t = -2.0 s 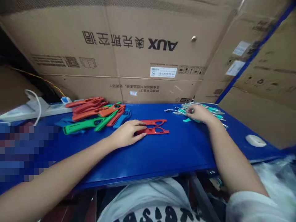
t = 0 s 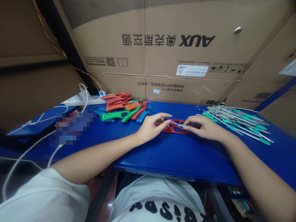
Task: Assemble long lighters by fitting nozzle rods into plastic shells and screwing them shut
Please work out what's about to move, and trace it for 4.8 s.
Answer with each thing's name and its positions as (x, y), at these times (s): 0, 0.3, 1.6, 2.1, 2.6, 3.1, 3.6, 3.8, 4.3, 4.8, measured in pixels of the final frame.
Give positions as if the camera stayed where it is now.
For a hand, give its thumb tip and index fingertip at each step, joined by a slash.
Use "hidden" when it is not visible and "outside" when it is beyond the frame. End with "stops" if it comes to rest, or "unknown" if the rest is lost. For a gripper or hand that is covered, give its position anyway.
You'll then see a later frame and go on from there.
metal nozzle rod with green tip and wires: (191, 126) (190, 129) (195, 133) (193, 133) (193, 129) (188, 130) (185, 131) (185, 132) (186, 129) (186, 132)
left hand: (170, 122)/(171, 117) (169, 120)/(168, 120) (171, 127)/(173, 127) (171, 127)/(174, 127) (179, 131)/(181, 123) (180, 132)/(180, 130) (180, 133)/(180, 132) (179, 133)/(180, 133) (178, 130)/(179, 128) (178, 133)/(181, 133)
right hand: (184, 128)/(183, 129) (186, 131)/(183, 133) (191, 134)/(194, 134) (188, 134)/(189, 133) (186, 129)/(187, 129) (185, 132)/(183, 130) (183, 133)/(180, 131) (184, 133)/(180, 132) (184, 131)/(181, 129) (185, 134)/(181, 130)

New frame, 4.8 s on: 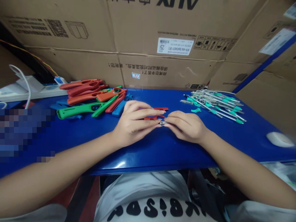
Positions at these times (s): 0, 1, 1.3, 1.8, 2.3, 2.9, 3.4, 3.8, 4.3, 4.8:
metal nozzle rod with green tip and wires: (168, 123) (172, 109) (177, 105) (176, 113) (177, 112) (177, 110) (175, 117) (175, 117) (178, 110) (176, 120)
left hand: (159, 126)/(163, 125) (160, 123)/(159, 106) (156, 115)/(156, 106) (157, 114)/(156, 109) (157, 109)/(155, 111) (157, 115)/(156, 113) (157, 113)/(153, 111) (158, 113)/(154, 112) (158, 119)/(156, 115) (156, 114)/(155, 112)
right hand: (168, 125)/(163, 122) (174, 112)/(166, 108) (174, 108)/(171, 105) (171, 116)/(170, 114) (171, 114)/(170, 112) (170, 113)/(171, 111) (169, 119)/(168, 119) (169, 119)/(168, 118) (173, 112)/(172, 110) (170, 122)/(169, 121)

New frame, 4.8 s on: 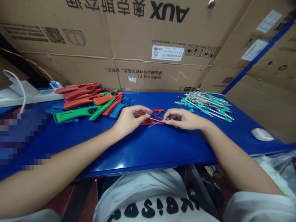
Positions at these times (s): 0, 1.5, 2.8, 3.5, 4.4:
left hand: (153, 116)/(151, 114) (151, 120)/(153, 119) (149, 121)/(154, 120) (149, 120)/(153, 120) (149, 122)/(150, 123)

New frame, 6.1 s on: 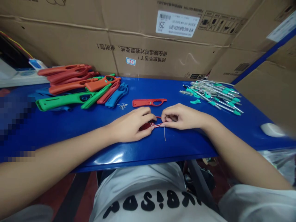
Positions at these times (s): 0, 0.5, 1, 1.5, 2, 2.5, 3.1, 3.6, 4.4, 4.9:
metal nozzle rod with green tip and wires: (170, 124) (170, 123) (169, 121) (169, 121) (169, 121) (171, 122) (172, 122) (176, 119) (179, 118) (179, 118)
small green plastic trigger: (195, 102) (195, 102) (195, 102) (195, 102) (195, 102) (195, 102) (195, 102) (195, 102) (192, 100) (181, 102)
left hand: (152, 127)/(156, 122) (152, 125)/(153, 125) (152, 125)/(154, 125) (151, 124)/(153, 125) (151, 124)/(150, 126) (150, 127)/(149, 128) (149, 126)/(150, 129) (150, 124)/(153, 125) (145, 123)/(152, 118) (147, 120)/(153, 117)
right hand: (162, 127)/(167, 126) (164, 124)/(164, 124) (165, 124)/(161, 124) (164, 124)/(161, 124) (164, 124)/(163, 123) (165, 127)/(160, 126) (166, 129)/(160, 127) (173, 107)/(170, 107) (190, 100)/(191, 100) (178, 105)/(181, 101)

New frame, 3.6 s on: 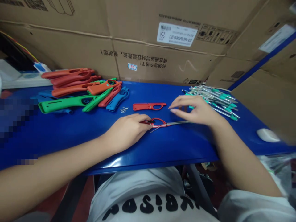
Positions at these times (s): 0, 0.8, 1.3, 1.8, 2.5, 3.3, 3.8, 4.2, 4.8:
small green plastic trigger: (191, 107) (190, 105) (179, 107) (179, 110) (183, 112) (170, 110) (155, 124) stops
left hand: (149, 128)/(152, 128) (145, 127)/(152, 122) (147, 124)/(153, 121) (148, 124)/(153, 120) (150, 130)/(153, 120) (147, 127)/(151, 123) stops
right hand: (172, 112)/(169, 111) (189, 105)/(189, 105) (177, 109)/(180, 106) (175, 103)/(185, 110) (179, 118)/(179, 116) (172, 112)/(175, 112) (161, 126)/(160, 126) (159, 126)/(160, 127) (162, 125)/(159, 129)

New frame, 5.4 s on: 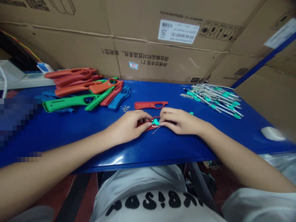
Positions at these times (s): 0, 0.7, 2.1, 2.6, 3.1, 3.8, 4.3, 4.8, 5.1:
left hand: (152, 124)/(154, 121) (151, 125)/(154, 122) (151, 125)/(154, 122) (152, 125)/(155, 121) (152, 124)/(155, 121) (149, 119)/(156, 116) (151, 124)/(156, 125) (151, 127)/(153, 128) (149, 127)/(153, 127)
right hand: (162, 125)/(161, 127) (161, 126)/(161, 128) (161, 128)/(160, 126) (162, 127)/(160, 125) (159, 126)/(162, 124) (166, 125)/(163, 124) (165, 125)/(161, 124) (164, 125)/(168, 127) (164, 124)/(165, 124)

